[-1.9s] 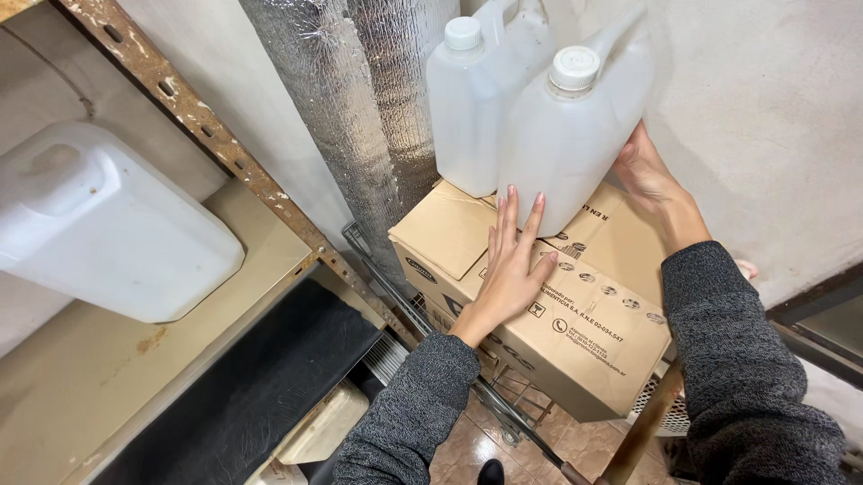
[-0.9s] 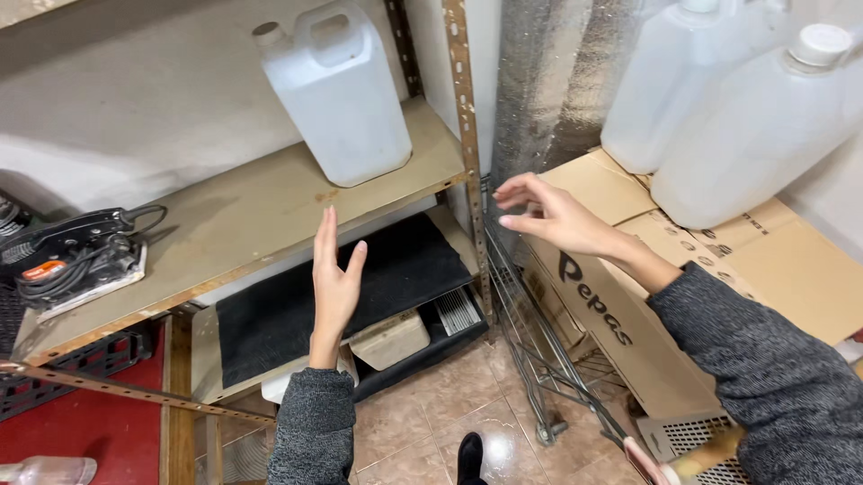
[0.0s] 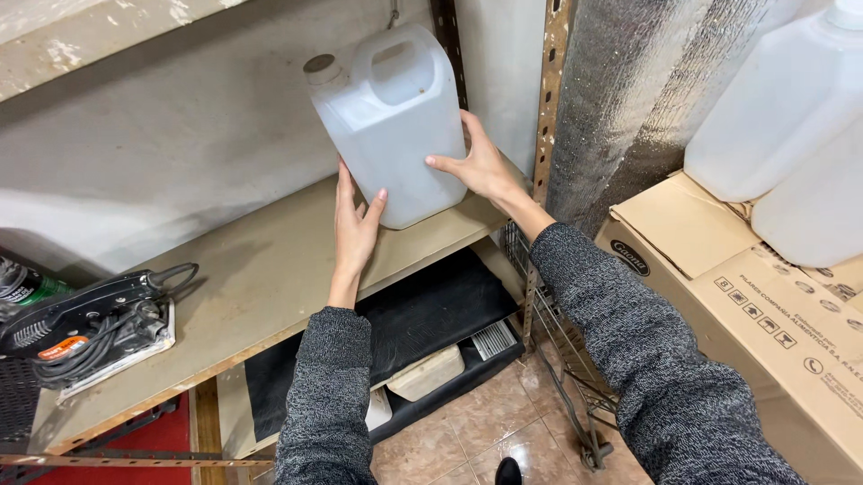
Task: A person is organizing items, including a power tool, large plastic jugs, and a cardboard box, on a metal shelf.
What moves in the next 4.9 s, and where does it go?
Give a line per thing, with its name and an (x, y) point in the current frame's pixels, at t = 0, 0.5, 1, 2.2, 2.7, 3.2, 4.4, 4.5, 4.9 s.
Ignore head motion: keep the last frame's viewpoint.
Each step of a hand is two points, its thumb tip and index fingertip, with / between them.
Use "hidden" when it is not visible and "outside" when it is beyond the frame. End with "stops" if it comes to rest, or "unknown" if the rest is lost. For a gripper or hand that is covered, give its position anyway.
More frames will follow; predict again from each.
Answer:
translucent plastic jug with white cap: (391, 131) (447, 194) outside outside outside stops
left hand: (387, 189)/(342, 155) (429, 290)/(370, 239) (857, 483)/(782, 367) outside outside/(851, 391) outside (45, 336)/outside stops
right hand: (422, 159)/(449, 107) (486, 237)/(520, 157) outside outside outside (629, 449)/(604, 410) (151, 284)/(131, 252) (150, 286)/(128, 254) (145, 294)/(120, 263)

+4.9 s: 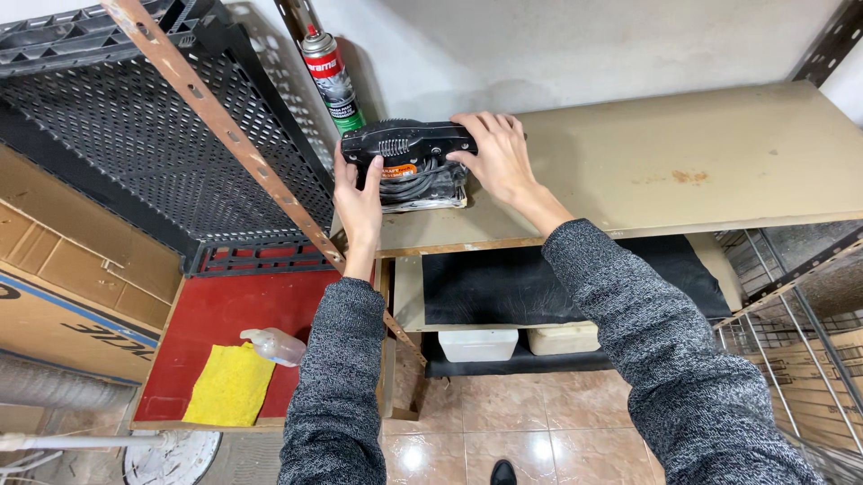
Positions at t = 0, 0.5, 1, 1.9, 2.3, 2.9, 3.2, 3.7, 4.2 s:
black electric sander with wrapped cord: (411, 163) (486, 179) (829, 308) outside outside outside outside outside outside
left hand: (379, 158)/(338, 140) (470, 176)/(423, 139) outside/(857, 235) outside outside outside outside (705, 424)/(699, 397) outside
right hand: (452, 158)/(451, 118) (560, 196)/(576, 148) outside outside outside outside outside outside/(848, 478) outside

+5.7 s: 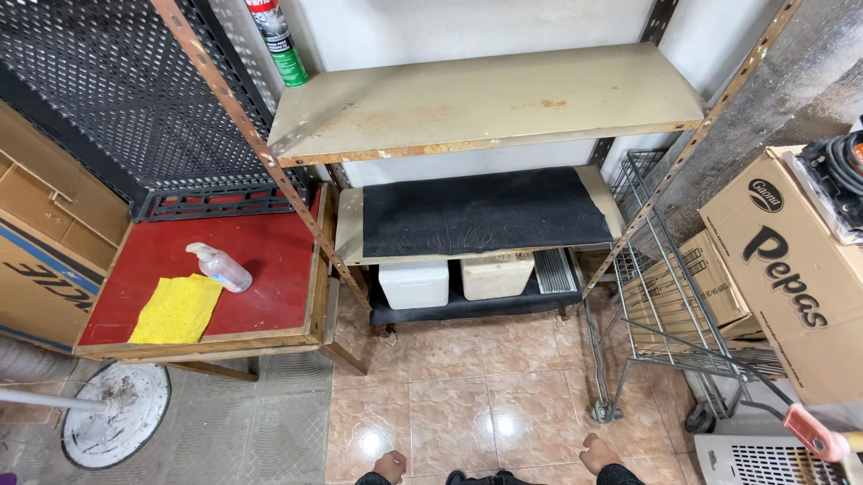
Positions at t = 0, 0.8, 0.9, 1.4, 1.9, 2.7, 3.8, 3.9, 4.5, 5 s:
black electric sander with wrapped cord: (836, 182) (836, 182) (836, 182) (836, 182) (836, 182) (836, 182) (836, 182) (836, 182) outside outside
left hand: (411, 458)/(416, 457) (409, 456)/(415, 457) (409, 456)/(415, 458) (411, 458)/(416, 459) (417, 453)/(421, 455) (475, 421)/(475, 428) (731, 207)/(743, 208) (773, 163)/(790, 162) outside outside
right hand: (577, 454)/(580, 443) (573, 455)/(575, 445) (572, 455)/(574, 444) (578, 458)/(577, 447) (583, 463)/(583, 453) outside (831, 328)/(843, 312) outside outside outside

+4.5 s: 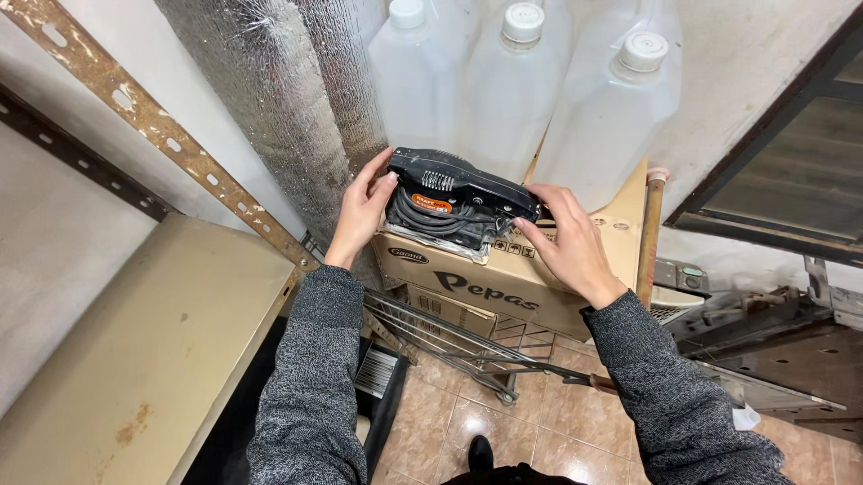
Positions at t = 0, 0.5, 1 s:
left hand: (393, 176)/(390, 149) (397, 171)/(392, 147) (379, 234)/(373, 209)
right hand: (517, 221)/(526, 187) (519, 213)/(520, 186) (542, 266)/(537, 245)

